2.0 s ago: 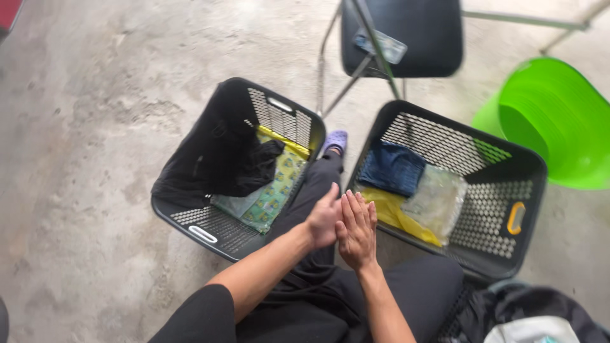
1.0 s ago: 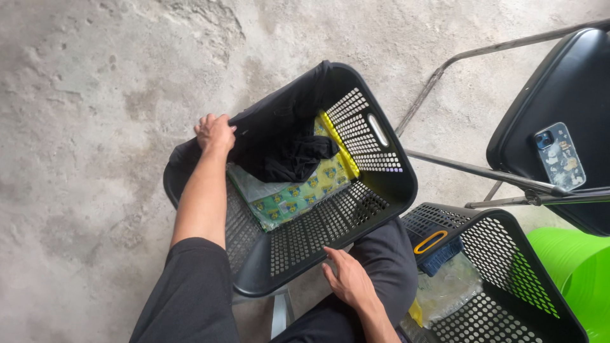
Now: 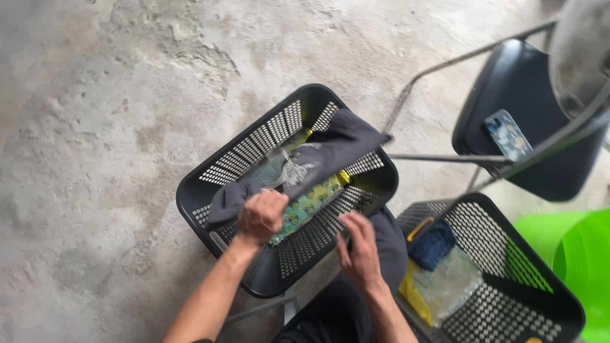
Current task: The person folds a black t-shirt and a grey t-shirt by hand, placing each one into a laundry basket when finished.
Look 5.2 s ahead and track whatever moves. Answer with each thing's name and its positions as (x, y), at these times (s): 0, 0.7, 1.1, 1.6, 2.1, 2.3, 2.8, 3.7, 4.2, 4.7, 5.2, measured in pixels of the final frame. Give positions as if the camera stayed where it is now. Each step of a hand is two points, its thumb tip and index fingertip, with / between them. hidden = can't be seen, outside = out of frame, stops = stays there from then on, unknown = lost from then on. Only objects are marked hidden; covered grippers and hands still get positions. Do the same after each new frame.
dark grey printed t-shirt: (300, 167) (409, 300) outside outside outside outside outside outside outside outside outside
white wire hanger: (289, 164) (387, 250) (421, 330) outside outside outside outside outside outside outside outside
left hand: (277, 195)/(279, 202) (345, 313)/(347, 311) (382, 307)/(385, 292) outside outside outside outside (383, 330)/(395, 324) outside outside outside
right hand: (338, 237)/(340, 217) (400, 275)/(403, 269) (439, 328)/(437, 317) outside outside outside outside outside outside outside outside

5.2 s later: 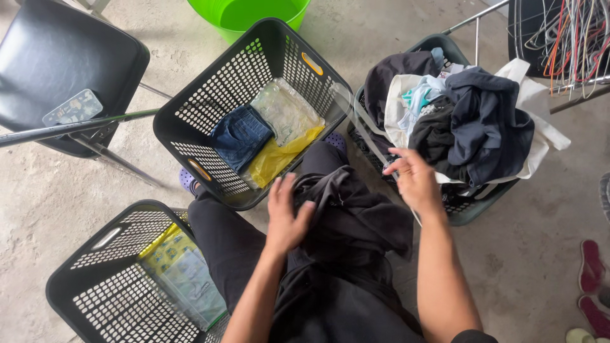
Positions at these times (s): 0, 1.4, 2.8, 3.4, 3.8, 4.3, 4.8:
dark grey printed t-shirt: (351, 214) (477, 94) (476, 110) (478, 111) (478, 107) (475, 108) (465, 115)
white wire hanger: (374, 141) (578, 119) hidden hidden hidden hidden hidden
left hand: (313, 206)/(289, 173) (458, 126)/(443, 95) (451, 148)/(460, 124) (454, 147)/(465, 123) (453, 144)/(466, 116) (409, 169)/(412, 147) (376, 182)/(373, 165)
right hand: (399, 158)/(392, 151) (570, 138)/(577, 124) (572, 50)/outside (583, 37)/outside (564, 48)/(600, 25) (492, 108)/(509, 95) (480, 107)/(493, 103)

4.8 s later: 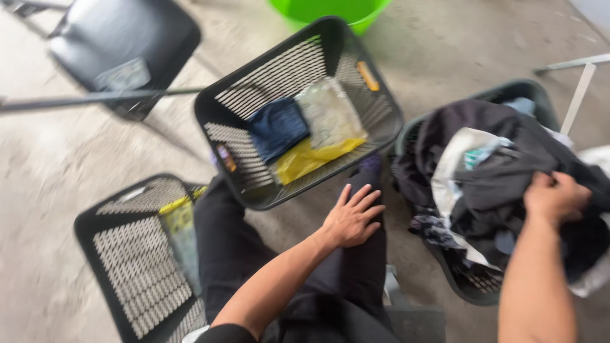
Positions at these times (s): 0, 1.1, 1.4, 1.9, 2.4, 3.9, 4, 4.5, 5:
dark grey printed t-shirt: (515, 176) (387, 244) (288, 243) (243, 245) (246, 295) (209, 262) (218, 259) (218, 227) (239, 227)
left hand: (379, 228)/(384, 207) (338, 242)/(332, 206) (313, 244)/(322, 220) (282, 263)/(291, 240) (264, 255)/(288, 247) (42, 241)/(38, 231) (46, 234)/(40, 224) (51, 231)/(44, 221) (63, 213)/(60, 207)
right hand: (535, 175)/(553, 174) (460, 279)/(460, 237) (313, 256)/(318, 237) (266, 272)/(262, 261) (191, 289)/(184, 256) (351, 240)/(352, 196) (352, 227)/(351, 202) (394, 172)/(401, 176) (429, 160)/(429, 168)

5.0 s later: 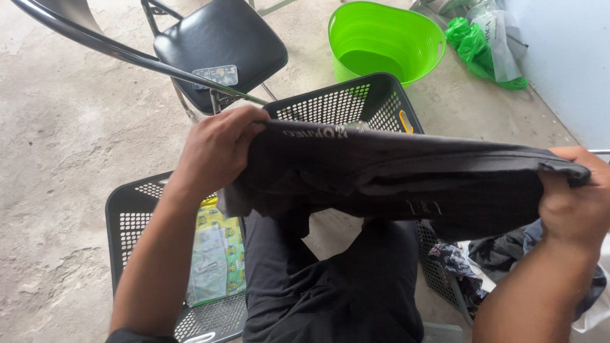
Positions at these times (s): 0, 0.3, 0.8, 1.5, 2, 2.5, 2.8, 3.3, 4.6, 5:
dark grey printed t-shirt: (391, 179) (399, 169) (402, 153) (387, 123) (369, 118) (338, 187) (327, 211) (322, 219) (322, 213) (317, 224)
left hand: (261, 129)/(265, 122) (279, 131)/(275, 112) (305, 128)/(310, 124) (306, 108)/(302, 95) (281, 67)/(273, 81) (272, 226)/(266, 207) (260, 262)/(261, 252) (252, 232)/(247, 230) (227, 207)/(227, 199) (201, 248)/(201, 242)
right hand: (538, 160)/(536, 166) (560, 166)/(551, 162) (501, 115)/(501, 131) (474, 90)/(477, 95) (468, 106)/(464, 99) (425, 222)/(409, 208) (411, 254)/(388, 236) (391, 233)/(389, 237) (433, 243)/(442, 241) (434, 261)/(439, 257)

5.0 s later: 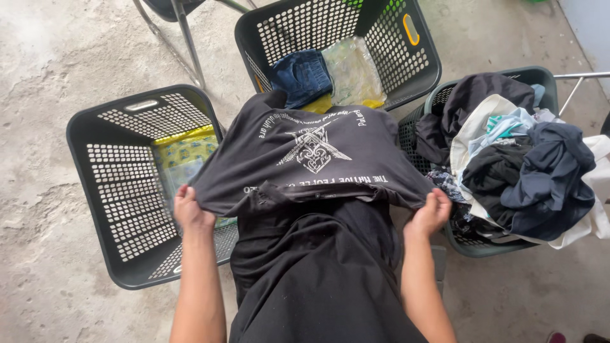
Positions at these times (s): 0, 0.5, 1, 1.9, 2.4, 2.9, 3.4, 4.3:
dark grey printed t-shirt: (313, 157) (314, 156) (313, 157) (318, 159) (314, 164) (314, 169) (316, 166) (319, 170)
left hand: (193, 184)/(193, 177) (229, 170)/(243, 169) (195, 169)/(210, 159) (205, 177)/(215, 172) (192, 175)/(196, 166) (218, 176)/(226, 169) (238, 171)/(241, 164) (301, 195)/(306, 188)
right hand: (430, 192)/(436, 189) (394, 176)/(382, 175) (421, 171)/(408, 166) (442, 186)/(423, 179) (436, 190)/(432, 191) (413, 179)/(400, 176) (397, 177)/(396, 173) (343, 188)/(343, 172)

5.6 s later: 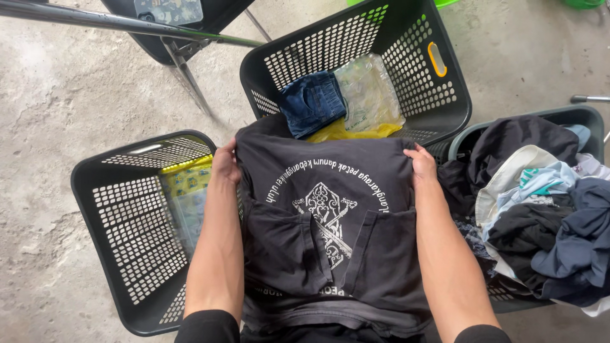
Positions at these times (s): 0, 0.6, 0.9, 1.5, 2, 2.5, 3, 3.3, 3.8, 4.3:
dark grey printed t-shirt: (329, 229) (327, 223) (330, 217) (330, 236) (328, 237) (326, 244) (323, 262) (319, 278) (316, 290) (320, 277)
left hand: (236, 137)/(248, 135) (235, 125)/(246, 125) (258, 99)/(260, 100) (292, 168)/(270, 152) (278, 191)/(276, 179) (271, 251)/(250, 226) (229, 289)/(222, 282) (227, 330)/(220, 319) (251, 319)/(228, 283) (298, 222)/(290, 205)
right hand: (406, 148)/(406, 139) (414, 137)/(412, 136) (400, 115)/(399, 106) (362, 157)/(371, 141) (385, 179)/(389, 172) (384, 228)/(398, 209) (414, 277)/(425, 268) (404, 308)/(416, 292) (386, 297)/(402, 266) (356, 216)/(365, 192)

